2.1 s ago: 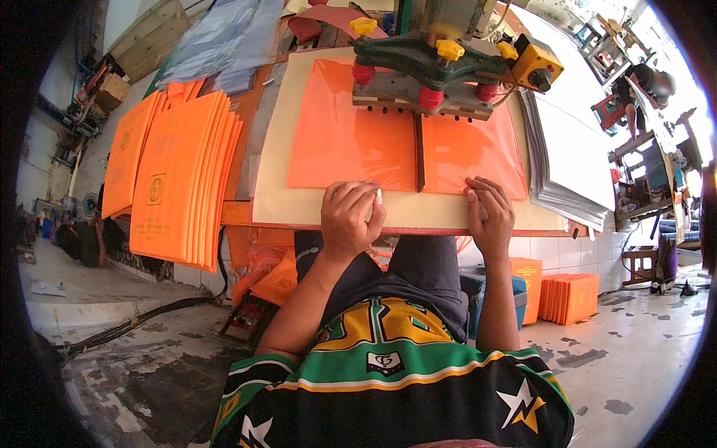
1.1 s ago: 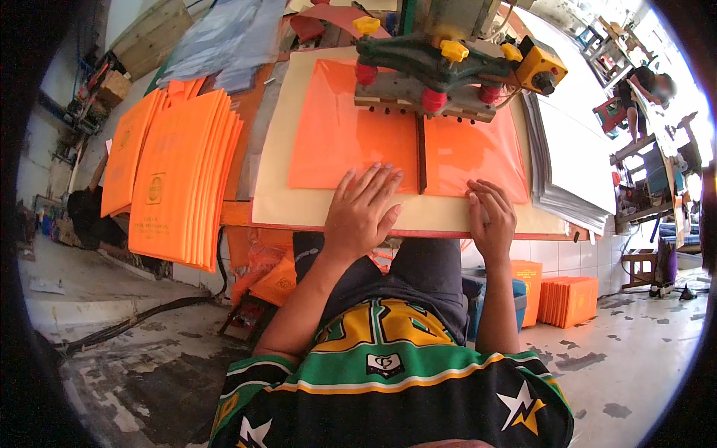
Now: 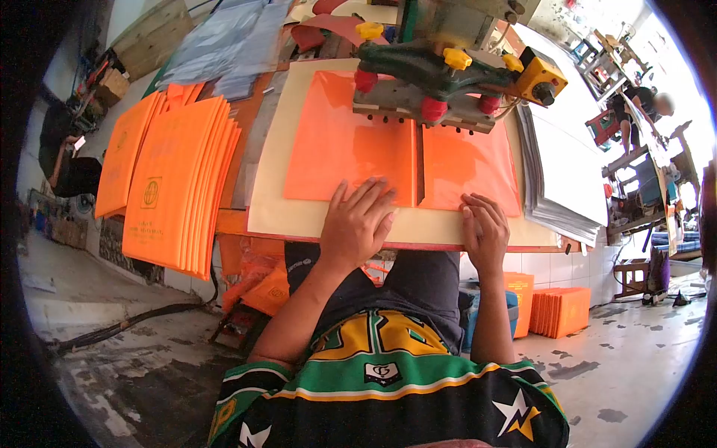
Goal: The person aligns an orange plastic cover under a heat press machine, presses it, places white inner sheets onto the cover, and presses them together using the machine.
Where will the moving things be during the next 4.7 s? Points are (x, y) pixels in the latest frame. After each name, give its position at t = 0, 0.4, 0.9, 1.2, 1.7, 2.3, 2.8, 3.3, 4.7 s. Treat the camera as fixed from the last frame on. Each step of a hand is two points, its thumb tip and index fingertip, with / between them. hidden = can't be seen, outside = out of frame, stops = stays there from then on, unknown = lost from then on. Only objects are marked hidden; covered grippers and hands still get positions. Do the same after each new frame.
right hand: (467, 208)/(467, 206) (467, 209)/(467, 207) (468, 209)/(468, 208) (468, 208)/(467, 208) (468, 212)/(476, 195) stops

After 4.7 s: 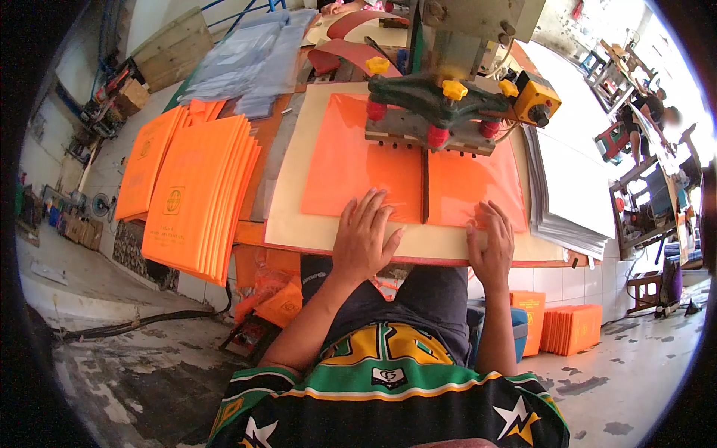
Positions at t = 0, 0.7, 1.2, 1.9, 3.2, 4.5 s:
right hand: (473, 228)/(482, 211) (471, 228)/(474, 223) (472, 225)/(474, 223) (474, 226)/(475, 222) (538, 216)/(569, 195) (584, 190)/(581, 207)

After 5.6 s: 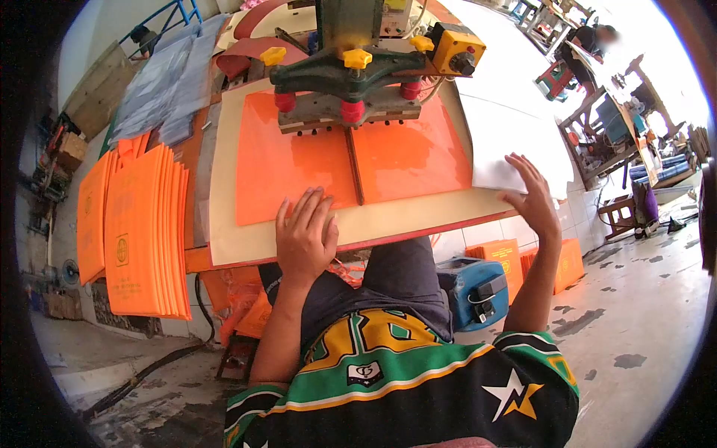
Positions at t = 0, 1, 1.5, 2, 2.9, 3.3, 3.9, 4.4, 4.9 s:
white inner sheet with centre crease: (513, 129) (495, 152) (459, 207) (458, 221) (497, 244) (494, 235) (465, 239) (379, 226) (348, 173)
left hand: (330, 221)/(328, 197) (348, 249)/(347, 226) (417, 301)/(405, 258) (379, 272)/(385, 255) (408, 245)/(400, 216) (405, 248)/(391, 210) (371, 252)/(371, 226) (282, 242)/(282, 219) (254, 227)/(246, 202)
right hand: (505, 188)/(510, 158) (485, 216)/(485, 207) (396, 234)/(383, 221) (523, 199)/(533, 196) (598, 222)/(592, 215) (601, 216)/(591, 205) (580, 200)/(568, 191) (491, 174)/(483, 173) (468, 172)/(478, 144)

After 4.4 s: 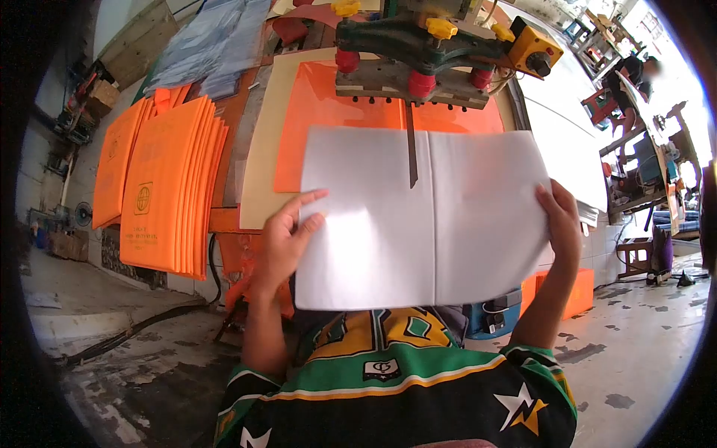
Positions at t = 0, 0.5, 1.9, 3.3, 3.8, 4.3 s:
white inner sheet with centre crease: (431, 216) (406, 159) (403, 139) stops
left hand: (323, 214)/(326, 191) (293, 194)/(288, 167) (296, 157)/(294, 142) stops
right hand: (539, 187)/(531, 184) (517, 180)/(530, 154) (515, 181)/(509, 168) stops

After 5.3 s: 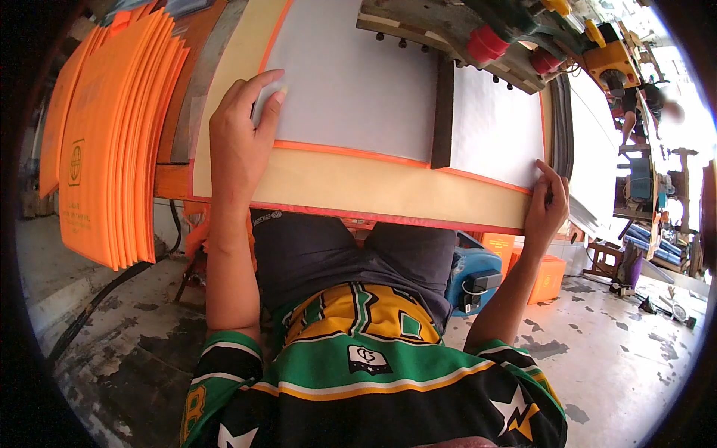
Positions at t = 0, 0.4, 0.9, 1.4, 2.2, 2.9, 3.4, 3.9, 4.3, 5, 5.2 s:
white inner sheet with centre crease: (435, 95) (434, 97) (439, 101) (439, 100) (434, 93) (431, 96) (431, 92) (434, 98) (435, 97) (422, 83) (432, 91)
left hand: (279, 92)/(277, 71) (278, 93)/(278, 71) (281, 92)/(281, 72) (272, 88)/(273, 72) (403, 180)/(419, 138) (411, 185)/(415, 145) (410, 183)/(414, 143) (398, 185)/(408, 146) (279, 153)/(279, 116) (290, 188)/(287, 132) (293, 190)/(289, 149)
right hand: (544, 181)/(541, 164) (545, 181)/(540, 163) (546, 180)/(546, 163) (546, 180)/(546, 165) (486, 179)/(484, 153) (471, 174)/(471, 152) (472, 174)/(473, 151) (484, 174)/(486, 151) (531, 181)/(533, 166) (534, 182)/(536, 170) (534, 184)/(538, 172)

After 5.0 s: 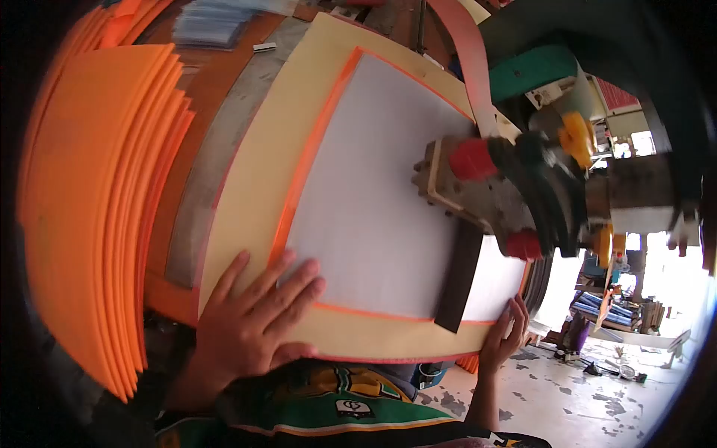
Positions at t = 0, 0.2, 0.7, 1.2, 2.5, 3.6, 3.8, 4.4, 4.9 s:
white inner sheet with centre crease: (443, 230) (446, 232) (439, 210) (440, 209) (447, 243) (472, 269) stops
left hand: (321, 348)/(314, 282) (324, 351)/(310, 294) (315, 341)/(313, 287) (313, 336)/(313, 287) (315, 316)/(306, 272) (293, 310)/(295, 283) stops
right hand: (508, 312)/(511, 301) (507, 313)/(512, 301) (507, 318)/(511, 305) (507, 318)/(511, 306) (507, 313)/(510, 299) (515, 323)/(510, 318) (510, 328)/(505, 322) stops

